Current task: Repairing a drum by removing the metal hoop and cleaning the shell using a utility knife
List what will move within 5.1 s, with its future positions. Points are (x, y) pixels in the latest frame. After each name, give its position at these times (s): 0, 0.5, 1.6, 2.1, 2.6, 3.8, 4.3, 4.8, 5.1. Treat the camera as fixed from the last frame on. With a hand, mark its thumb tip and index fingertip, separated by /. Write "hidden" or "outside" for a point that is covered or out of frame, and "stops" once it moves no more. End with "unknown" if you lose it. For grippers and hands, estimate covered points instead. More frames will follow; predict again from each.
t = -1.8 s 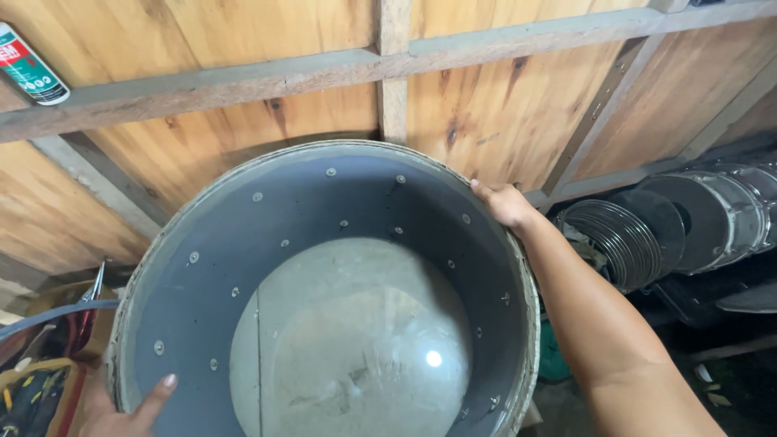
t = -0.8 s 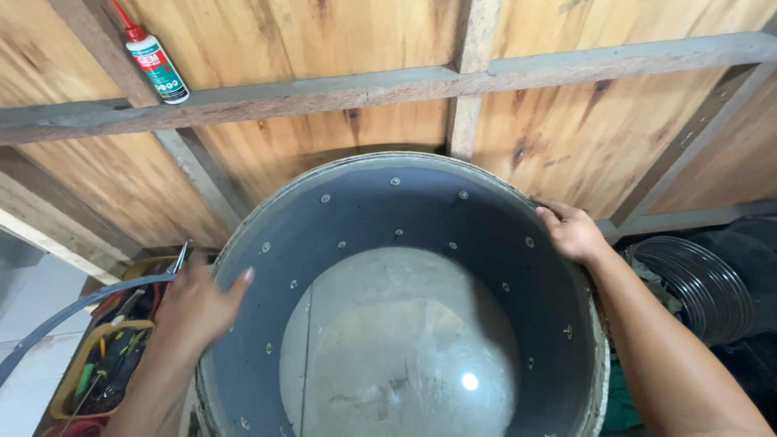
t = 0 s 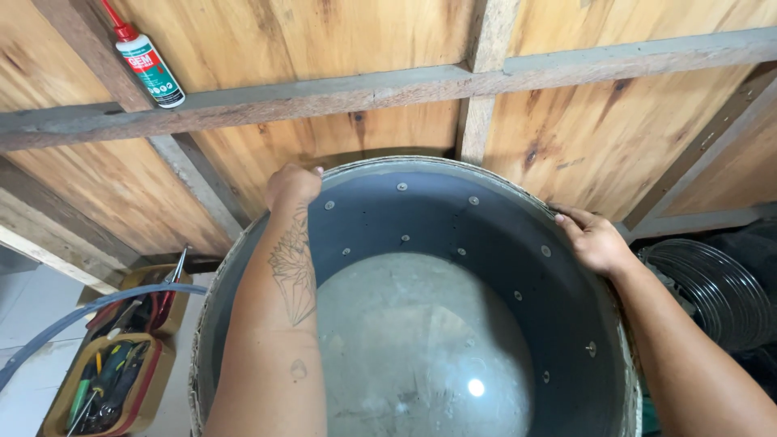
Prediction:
large grey-lined drum shell: (415, 322) (415, 319) (410, 312) (405, 307) (405, 306) (406, 310) (422, 315) (434, 327) (436, 326)
left hand: (316, 168)/(301, 179) (318, 169)/(299, 177) (391, 151)/(374, 157) (393, 150)/(373, 153) (420, 151)/(406, 156) (421, 152)/(409, 154) (325, 154)/(314, 161) (199, 376)/(198, 369) outside

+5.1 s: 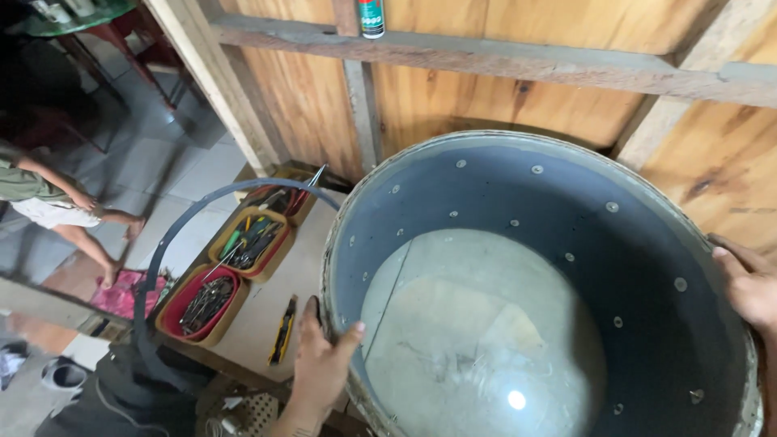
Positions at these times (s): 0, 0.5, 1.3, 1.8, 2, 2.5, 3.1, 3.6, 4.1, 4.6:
large grey-lined drum shell: (528, 303) (523, 311) (525, 326) (533, 332) (524, 336) (503, 332) (495, 313) (492, 312) (494, 310) (501, 316)
left hand: (362, 320)/(311, 304) (355, 327)/(327, 293) (338, 315)/(340, 288) (343, 273)/(350, 257) (352, 257)/(353, 251) (349, 299)/(322, 265) unknown
right hand: (718, 248)/(712, 237) (702, 264)/(709, 236) (745, 313)/(760, 282) outside outside outside (726, 247)/(732, 278) (724, 247)/(732, 286) (743, 244)/(729, 276) outside/(744, 294)

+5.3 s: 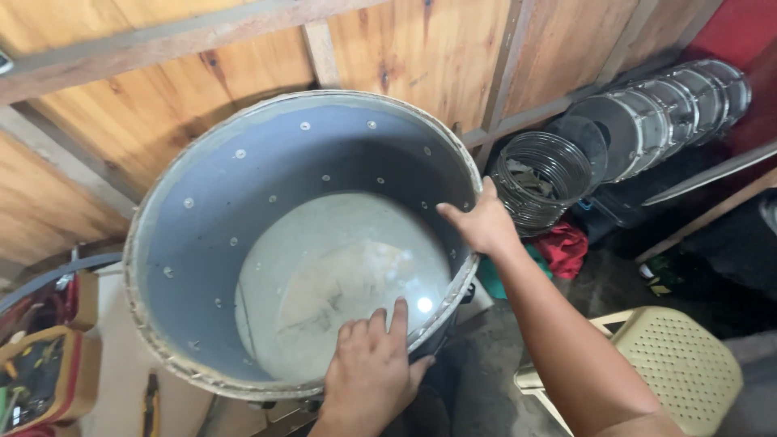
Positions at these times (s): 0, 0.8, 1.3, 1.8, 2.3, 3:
large grey-lined drum shell: (310, 249) (344, 239) (330, 245) (325, 248) (333, 246) (336, 247)
left hand: (432, 364)/(400, 299) (47, 289)/(60, 282) (327, 333)/(304, 299) (300, 347)/(259, 290) (316, 336)/(298, 311) (343, 359)/(322, 316)
right hand: (440, 206)/(492, 178) (463, 201)/(477, 206) (466, 203)/(476, 203) (465, 202)/(475, 202) (467, 200)/(478, 202) (466, 197)/(480, 208)

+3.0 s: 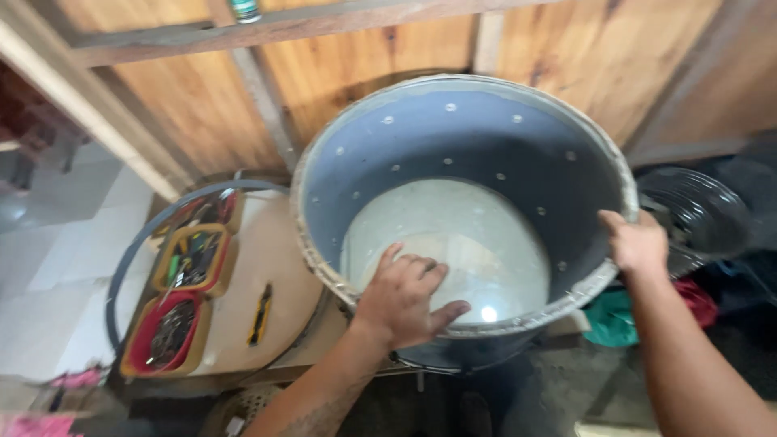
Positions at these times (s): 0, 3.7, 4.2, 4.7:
large grey-lined drum shell: (461, 218) hidden hidden (450, 201)
right hand: (599, 209)/(612, 223) outside (530, 49)/(516, 74) outside

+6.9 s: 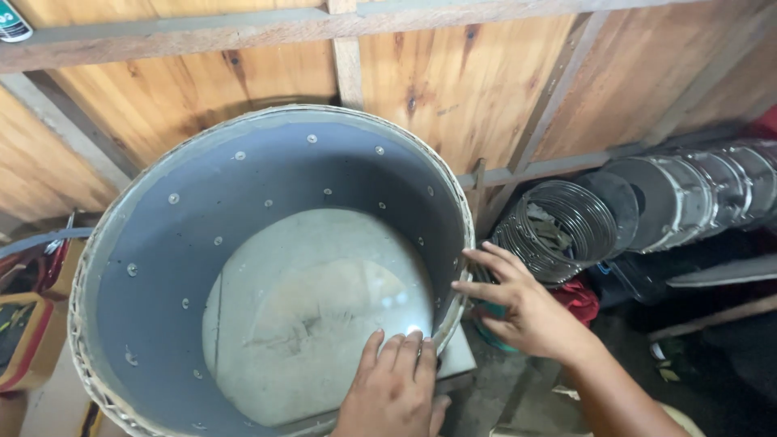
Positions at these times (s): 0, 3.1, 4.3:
large grey-lined drum shell: (279, 277) (313, 263) (302, 249)
left hand: (443, 407)/(431, 342) (68, 296)/(30, 281) (308, 101)/(301, 108)
right hand: (478, 315)/(452, 287) (392, 129)/(408, 147) (402, 135)/(412, 154)

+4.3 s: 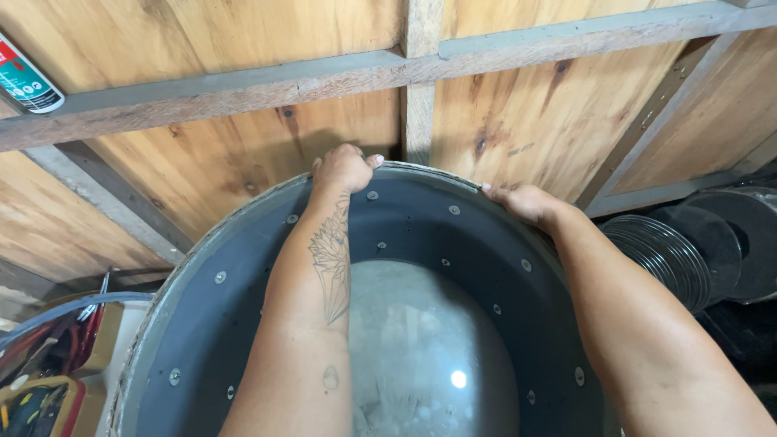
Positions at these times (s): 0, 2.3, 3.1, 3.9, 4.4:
large grey-lined drum shell: (370, 328) (396, 392) (366, 403) (368, 432) (370, 432)
left hand: (378, 156)/(367, 161) outside (152, 399)/(118, 382) outside outside
right hand: (485, 189)/(493, 208) (527, 210)/(530, 219) (620, 350)/(609, 354) outside/(731, 331) (645, 366)/(634, 385)

